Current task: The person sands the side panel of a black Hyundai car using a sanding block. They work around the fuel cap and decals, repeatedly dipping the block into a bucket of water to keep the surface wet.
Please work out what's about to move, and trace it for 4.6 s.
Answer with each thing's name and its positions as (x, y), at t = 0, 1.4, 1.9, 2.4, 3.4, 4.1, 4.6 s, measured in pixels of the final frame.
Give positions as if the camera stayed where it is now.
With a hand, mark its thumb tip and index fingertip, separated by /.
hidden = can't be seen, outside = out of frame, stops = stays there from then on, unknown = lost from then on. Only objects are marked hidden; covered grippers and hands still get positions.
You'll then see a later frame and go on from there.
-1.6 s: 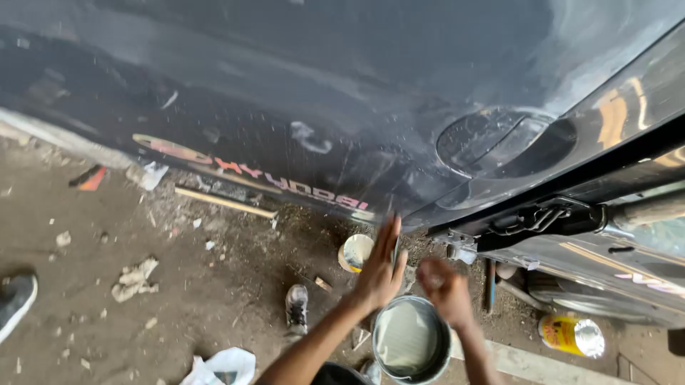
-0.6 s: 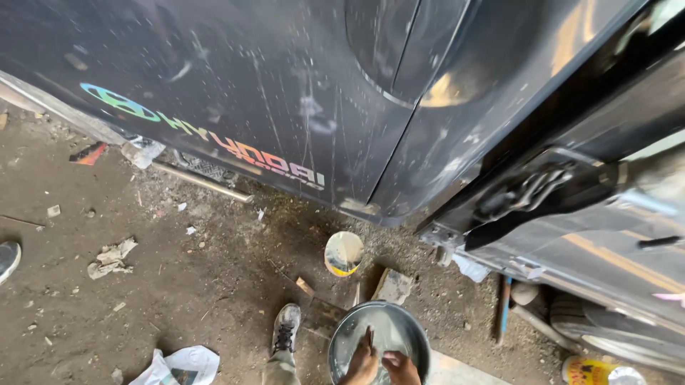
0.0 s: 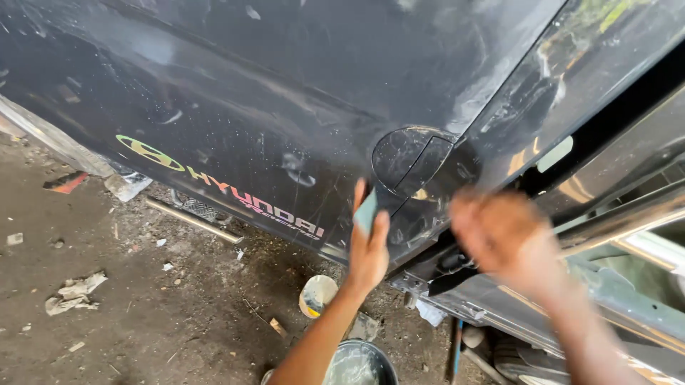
grey-green sanding block: (366, 212) (370, 167) (374, 169) (411, 112) (366, 175) (250, 136) (292, 157)
left hand: (383, 213)/(375, 185) (405, 168)/(367, 146) (400, 168)/(361, 151) (455, 140)/(414, 93) (387, 178)/(346, 158) (259, 123)/(225, 125) (321, 148)/(284, 147)
right hand: (461, 222)/(460, 207) (476, 48)/outside (470, 49)/outside (483, 60)/(514, 4) (490, 59)/(516, 13) (508, 54)/(499, 54) (502, 52)/(502, 52)

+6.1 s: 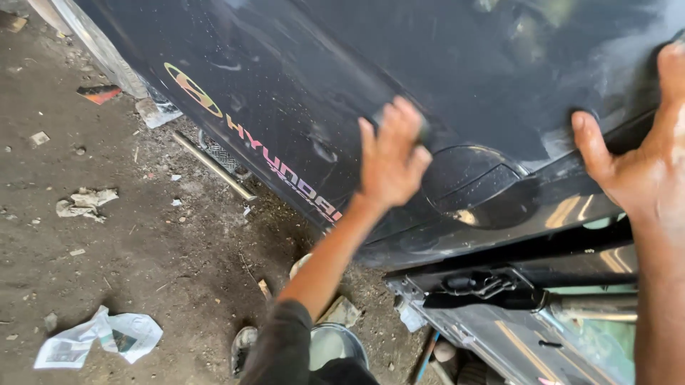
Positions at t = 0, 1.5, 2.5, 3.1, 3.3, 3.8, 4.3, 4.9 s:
grey-green sanding block: (402, 126) (399, 179) (413, 169) (315, 69) (398, 143) (392, 185) (441, 199) (451, 208)
left hand: (417, 141)/(393, 100) (419, 181)/(396, 146) (429, 181)/(408, 142) (353, 88)/(325, 58) (400, 153)/(375, 119) (414, 193)/(389, 162) (465, 215)/(464, 172) (460, 226)/(464, 187)
right hand: (600, 135)/(674, 83) (595, 150)/(665, 109) (591, 147)/(657, 100) (593, 146)/(661, 100) (602, 147)/(664, 101) (576, 132)/(647, 89) (597, 132)/(659, 89) (603, 129)/(657, 95)

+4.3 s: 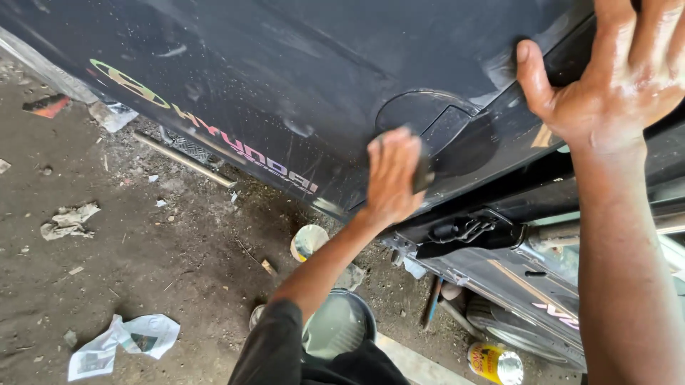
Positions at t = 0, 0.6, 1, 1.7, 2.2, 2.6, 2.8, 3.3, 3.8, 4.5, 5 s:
grey-green sanding block: (407, 163) (417, 171) (402, 192) (424, 188) (429, 177) (445, 147) (401, 185) (453, 154) (432, 183) (432, 172) (375, 168)
left hand: (434, 174)/(424, 131) (430, 187)/(425, 147) (425, 200)/(422, 161) (450, 196)/(432, 159) (454, 192)/(434, 155) (454, 174)/(440, 121) (422, 201)/(414, 154) (462, 190)/(454, 132) (447, 201)/(438, 154) (448, 189)/(426, 154) (407, 177)/(378, 144)
right hand: (547, 63)/outside (553, 59)/(605, 7) (541, 74)/(582, 8) (529, 77)/(577, 2) (518, 70)/outside (517, 72)/outside (515, 66)/outside (526, 72)/outside (524, 76)/(567, 5) (523, 75)/(568, 1) (526, 73)/outside

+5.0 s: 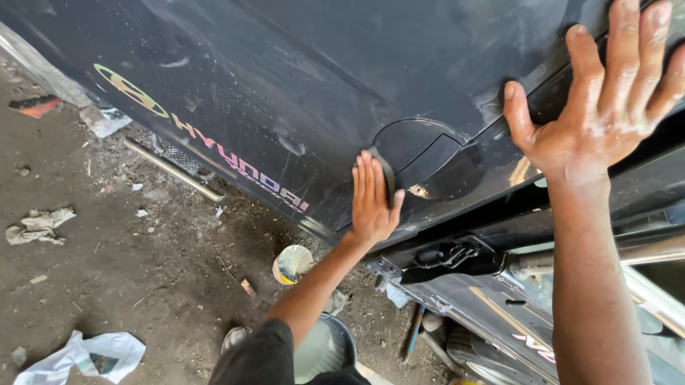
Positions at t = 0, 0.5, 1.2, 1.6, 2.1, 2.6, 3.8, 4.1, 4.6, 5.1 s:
grey-green sanding block: (381, 178) (438, 156) (424, 147) (389, 161) (373, 262) (459, 196) (466, 100) (404, 109) (453, 83) (371, 92)
left hand: (412, 189)/(386, 155) (442, 185)/(444, 137) (423, 177)/(430, 135) (387, 179)/(387, 156) (367, 260)/(367, 261) (286, 73)/(281, 37) (230, 13)/outside stops
right hand: (533, 98)/(582, 33) (535, 99)/(583, 38) (543, 104)/(592, 44) (535, 100)/(622, 29) (361, 286)/(367, 251) (427, 201)/(454, 184) (445, 77)/(500, 93) (394, 94)/(438, 102) (408, 73)/(460, 82) (368, 81)/(410, 84)

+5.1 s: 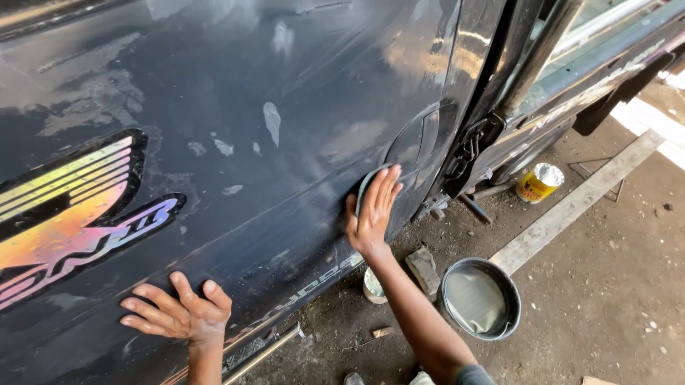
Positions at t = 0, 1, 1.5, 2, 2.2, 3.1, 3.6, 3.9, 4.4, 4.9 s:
grey-green sanding block: (372, 190) (396, 187) (421, 216) (379, 195) (384, 188) (411, 186) (436, 134) (427, 139) (429, 161) (423, 158)
right hand: (355, 187)/(391, 159) (374, 182)/(410, 158) (403, 210)/(427, 183) (360, 199)/(387, 175) (365, 197)/(390, 171) (400, 181)/(428, 157) (414, 155)/(448, 128) (408, 160)/(439, 134) (408, 167)/(439, 139) (403, 163)/(436, 136)

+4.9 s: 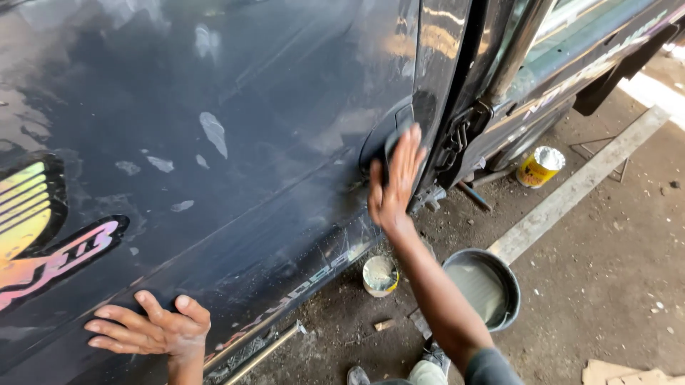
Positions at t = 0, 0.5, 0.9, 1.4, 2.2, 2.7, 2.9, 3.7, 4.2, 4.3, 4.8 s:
grey-green sanding block: (396, 156) (393, 152) (389, 187) (392, 144) (377, 125) (373, 189) (372, 143) (338, 209) (342, 217) (320, 233) (263, 279)
right hand: (377, 162)/(407, 133) (375, 159)/(404, 129) (375, 179)/(403, 153) (373, 163)/(403, 136) (352, 152)/(388, 117) (357, 189)/(386, 165) (354, 167)/(385, 138) (342, 212)/(350, 189) (320, 229)/(328, 206) (299, 239)/(308, 216) (285, 266)/(272, 249)

